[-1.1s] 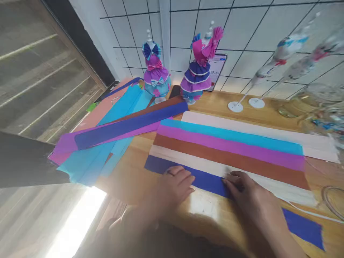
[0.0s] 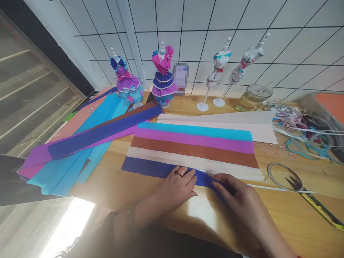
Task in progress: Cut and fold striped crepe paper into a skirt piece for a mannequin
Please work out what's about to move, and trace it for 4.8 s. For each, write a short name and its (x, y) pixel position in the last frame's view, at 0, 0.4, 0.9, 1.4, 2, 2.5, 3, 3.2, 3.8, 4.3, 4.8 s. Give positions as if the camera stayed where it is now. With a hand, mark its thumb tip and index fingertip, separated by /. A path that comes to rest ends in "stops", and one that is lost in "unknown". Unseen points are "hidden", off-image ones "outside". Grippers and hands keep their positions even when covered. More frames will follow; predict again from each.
dark blue crepe paper strip: (200, 178) (206, 179) (209, 180) (208, 179) (204, 181) (209, 185) (202, 183) (202, 183) (203, 183) (200, 183) (198, 179)
white tape backing strip: (269, 188) (275, 187) (277, 185) (272, 184) (278, 187) (276, 188) (265, 183) (274, 183) (319, 203) outside outside
left hand: (197, 195)/(196, 179) (203, 197)/(204, 179) (205, 194)/(205, 179) (207, 195)/(207, 180) (201, 186)/(205, 174) (207, 192)/(213, 193) (200, 178)/(206, 182) (200, 178)/(206, 181) (202, 179)/(207, 181) (205, 187)/(207, 181) (203, 185)/(205, 168)
right hand: (216, 183)/(213, 178) (221, 178)/(218, 173) (221, 175)/(219, 171) (217, 185)/(211, 180) (216, 188)/(209, 189) (221, 175)/(218, 172) (258, 181)/(254, 179) (299, 190)/(298, 190) outside (268, 199)/(272, 184) (230, 185)/(223, 173)

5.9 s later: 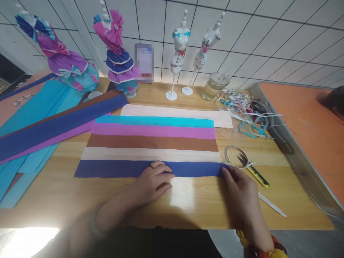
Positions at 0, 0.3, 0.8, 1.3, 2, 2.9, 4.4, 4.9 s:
left hand: (169, 184)/(175, 178) (169, 183)/(175, 179) (182, 185)/(186, 178) (204, 187)/(208, 176) (220, 189)/(222, 173) (193, 210)/(198, 182) (90, 181)/(80, 160) (92, 179)/(86, 159)
right hand: (223, 170)/(221, 168) (223, 170)/(222, 168) (235, 170)/(234, 170) (241, 171)/(238, 171) (247, 170)/(245, 171) (246, 180)/(247, 172) unknown

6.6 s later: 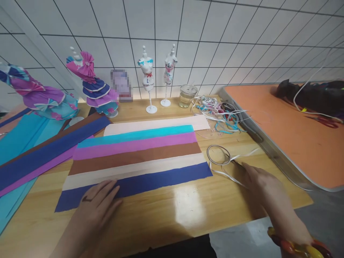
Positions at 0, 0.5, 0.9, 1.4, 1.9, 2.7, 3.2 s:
yellow and black thread snips: (242, 168) (273, 186) (252, 188) (222, 192) (222, 194) (222, 192) (222, 191)
left hand: (114, 199)/(120, 190) (113, 194)/(130, 186) (143, 180)/(150, 174) (157, 173)/(159, 175) (168, 173)/(169, 176) (180, 171)/(181, 173) (187, 171)/(187, 172)
right hand: (247, 175)/(242, 170) (278, 192)/(273, 190) unknown

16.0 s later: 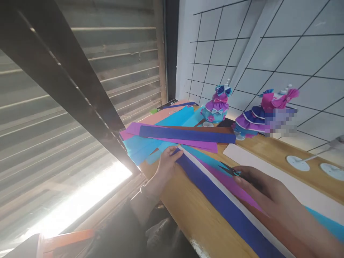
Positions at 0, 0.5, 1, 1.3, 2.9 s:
dark blue crepe paper strip: (220, 203) (212, 197) (214, 203) (216, 205) (219, 209)
striped crepe paper sheet: (239, 192) (236, 190) (238, 192) (240, 194) (247, 202)
yellow and black thread snips: (234, 173) (219, 142) (224, 148) (226, 152) (230, 153)
left hand: (183, 151)/(179, 148) (209, 149)/(204, 144) (216, 157)/(208, 136) (220, 160)/(211, 136) (221, 165)/(212, 142)
right hand: (235, 180)/(230, 172) (216, 145)/(217, 145) unknown

